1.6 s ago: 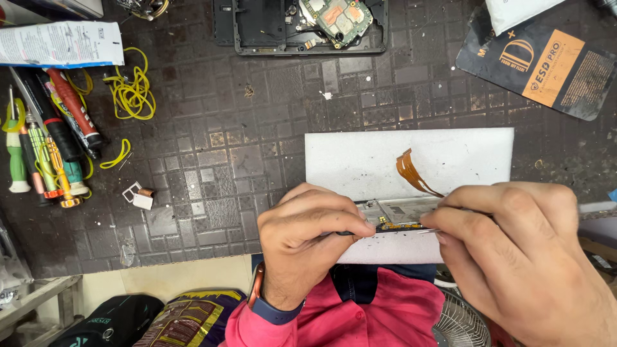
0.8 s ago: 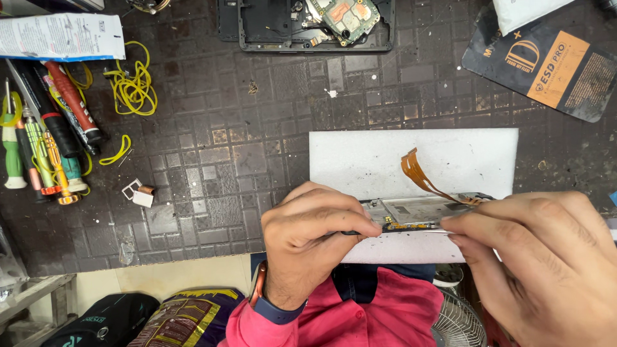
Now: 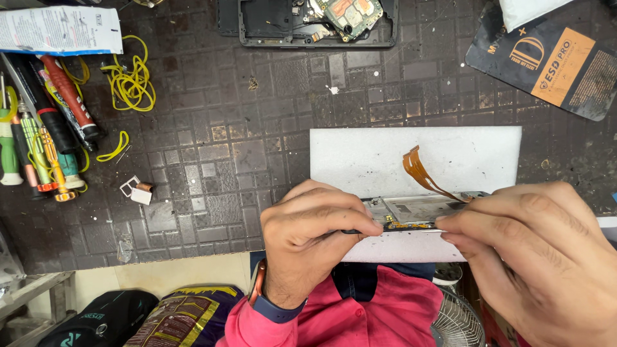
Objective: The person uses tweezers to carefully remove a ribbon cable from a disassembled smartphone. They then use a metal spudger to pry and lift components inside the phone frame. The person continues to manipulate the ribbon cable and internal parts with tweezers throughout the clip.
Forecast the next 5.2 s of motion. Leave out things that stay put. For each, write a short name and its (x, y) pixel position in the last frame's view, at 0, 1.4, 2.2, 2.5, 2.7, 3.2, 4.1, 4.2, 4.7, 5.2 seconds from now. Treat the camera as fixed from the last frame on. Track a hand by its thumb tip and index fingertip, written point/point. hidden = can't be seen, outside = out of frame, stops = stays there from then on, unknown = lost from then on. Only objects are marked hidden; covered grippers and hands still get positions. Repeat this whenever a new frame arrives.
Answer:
phone screen frame with orange ribbon cable: (413, 212) (413, 215) (416, 217) (421, 216) (422, 217) (422, 217) (469, 209) (438, 214) (394, 187) (397, 180)
metal tweezers: (440, 230) (430, 234) (429, 242) (434, 251) (436, 253) (446, 248) (446, 278) (446, 281) (446, 299) (517, 237)
left hand: (370, 230)/(373, 222) (369, 235)/(371, 226) (370, 240)/(373, 233) (357, 236)/(373, 242) (353, 239)/(374, 241) (360, 237)/(374, 237) (373, 220)/(344, 175) (388, 246)/(376, 181) (388, 240)/(385, 174) (350, 201)/(353, 186)
right hand: (452, 241)/(452, 218) (445, 245)/(441, 220) (441, 254)/(442, 230) (444, 270)/(445, 243) (458, 270)/(450, 245) (461, 263)/(458, 238) (478, 277)/(519, 272) (432, 266)/(473, 259) (413, 267)/(422, 231) (461, 229)/(522, 198)

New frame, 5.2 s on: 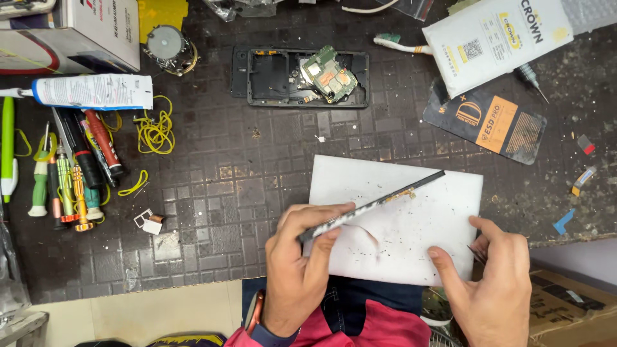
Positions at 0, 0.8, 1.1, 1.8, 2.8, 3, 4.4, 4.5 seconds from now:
phone screen frame with orange ribbon cable: (372, 205) (380, 218) (383, 210) (385, 215) stops
metal tweezers: (477, 254) (446, 227) (442, 225) hidden (542, 245) (540, 241) (509, 219) (509, 218)
white foam pad: (394, 222) (364, 211) (365, 203) stops
left hand: (336, 224)/(337, 211) (337, 224)/(340, 215) (358, 243)/(338, 200) (372, 224)/(366, 212) stops
right hand: (432, 251)/(476, 221) (409, 229)/(438, 197) (409, 226)/(437, 203) (504, 239)/(495, 237) (521, 251)/(515, 246) (509, 238)/(512, 235) (464, 215)/(490, 218) (465, 216)/(489, 219)

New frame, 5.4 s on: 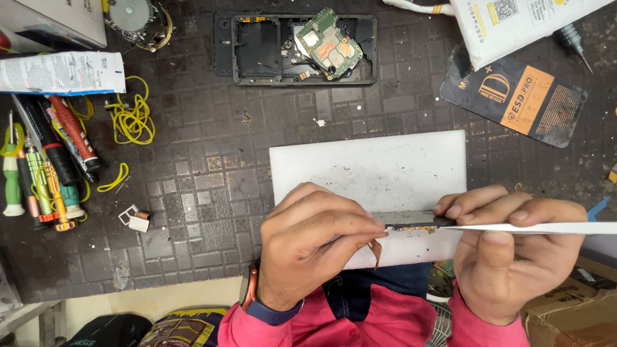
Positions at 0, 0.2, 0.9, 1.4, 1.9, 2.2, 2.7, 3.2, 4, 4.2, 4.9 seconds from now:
phone screen frame with orange ribbon cable: (393, 222) (394, 221) (394, 223) (394, 222) (397, 225) (396, 225) (389, 226) (388, 225) (392, 236) (393, 235) (418, 210)
metal tweezers: (535, 228) (537, 236) (538, 262) (520, 285) (533, 287) (494, 280) (434, 268) (441, 266) (447, 262) (463, 274) (457, 229)
left hand: (375, 233)/(376, 224) (374, 233)/(375, 224) (375, 234)/(373, 222) (376, 232)/(374, 223) (377, 236)/(376, 225) (372, 236)/(367, 224) (375, 238)/(368, 231) (373, 236)/(367, 229) (379, 246)/(353, 234) (375, 242)/(313, 190) (396, 291)/(397, 242)
right hand: (492, 219)/(515, 218) (492, 226)/(518, 223) (483, 244)/(518, 246) (464, 257)/(501, 258) (549, 297)/(527, 267) (488, 279)/(508, 259) (395, 242)/(408, 224) (400, 238)/(416, 225) (424, 255)/(433, 221) (426, 258)/(437, 233) (392, 259)/(439, 222)

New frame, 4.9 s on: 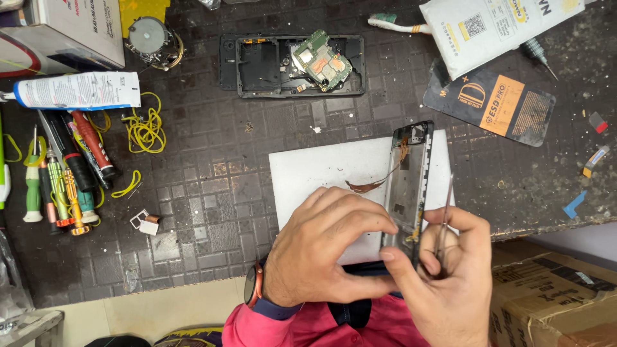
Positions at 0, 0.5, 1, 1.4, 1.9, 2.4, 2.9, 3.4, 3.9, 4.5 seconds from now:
phone screen frame with orange ribbon cable: (408, 202) (384, 237) (398, 248) (406, 225) (408, 236) (405, 237) (407, 239) (410, 235) (416, 242) (410, 242)
metal tweezers: (445, 220) (408, 229) (443, 240) (485, 235) (515, 275) (543, 254) (593, 271) (616, 260) (500, 264) (512, 238)
left hand: (391, 276)/(388, 227) (382, 287)/(373, 260) (363, 266)/(361, 255) (349, 253)/(358, 241) (341, 255)/(356, 240) (343, 253)/(353, 239) (345, 253)/(353, 238) (351, 251)/(357, 236) (353, 253)/(361, 243) (351, 254)/(357, 241)
right hand: (387, 252)/(429, 215) (416, 254)/(391, 239) (449, 248)/(424, 243) (471, 247)/(475, 228) (474, 273)/(490, 263) (507, 250)/(544, 245) (566, 262)/(578, 255) (614, 270)/outside (488, 265)/(502, 250) (462, 251)/(448, 232)

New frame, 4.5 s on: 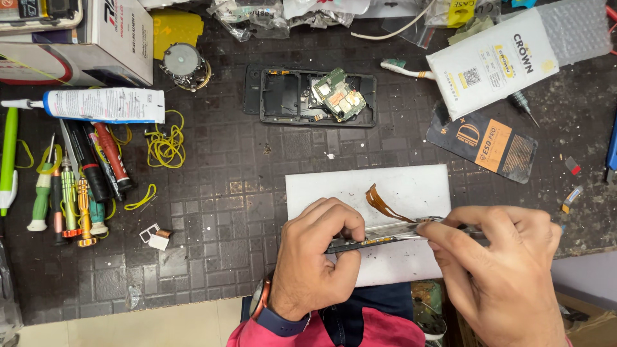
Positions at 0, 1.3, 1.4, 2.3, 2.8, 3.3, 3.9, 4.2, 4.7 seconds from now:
phone screen frame with orange ribbon cable: (395, 235) (389, 230) (388, 229) (388, 228) (389, 229) (387, 230) stops
metal tweezers: (477, 234) (460, 229) (460, 229) (452, 229) (451, 230) (448, 229) (444, 228) (438, 230) (436, 230)
right hand: (437, 248)/(426, 230) (426, 250)/(416, 231) (426, 250)/(414, 232) (413, 245)/(407, 230) (409, 240)/(405, 227) (404, 239)/(404, 224) (401, 238)/(404, 226) stops

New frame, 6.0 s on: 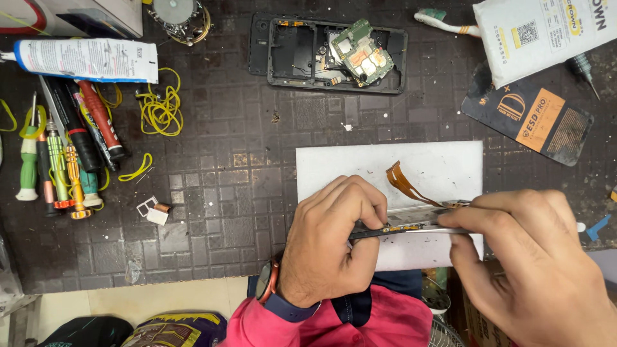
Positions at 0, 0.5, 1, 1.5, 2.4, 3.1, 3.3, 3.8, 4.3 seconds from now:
metal tweezers: (484, 229) (491, 231) (479, 227) (476, 229) (472, 227) (469, 227) stops
right hand: (453, 240)/(450, 215) (460, 239)/(462, 218) (452, 232)/(459, 216) (442, 229)/(447, 215) (435, 230)/(442, 218) (427, 232)/(435, 220) (426, 233)/(434, 221) (425, 238)/(432, 223) (422, 240)/(428, 222)

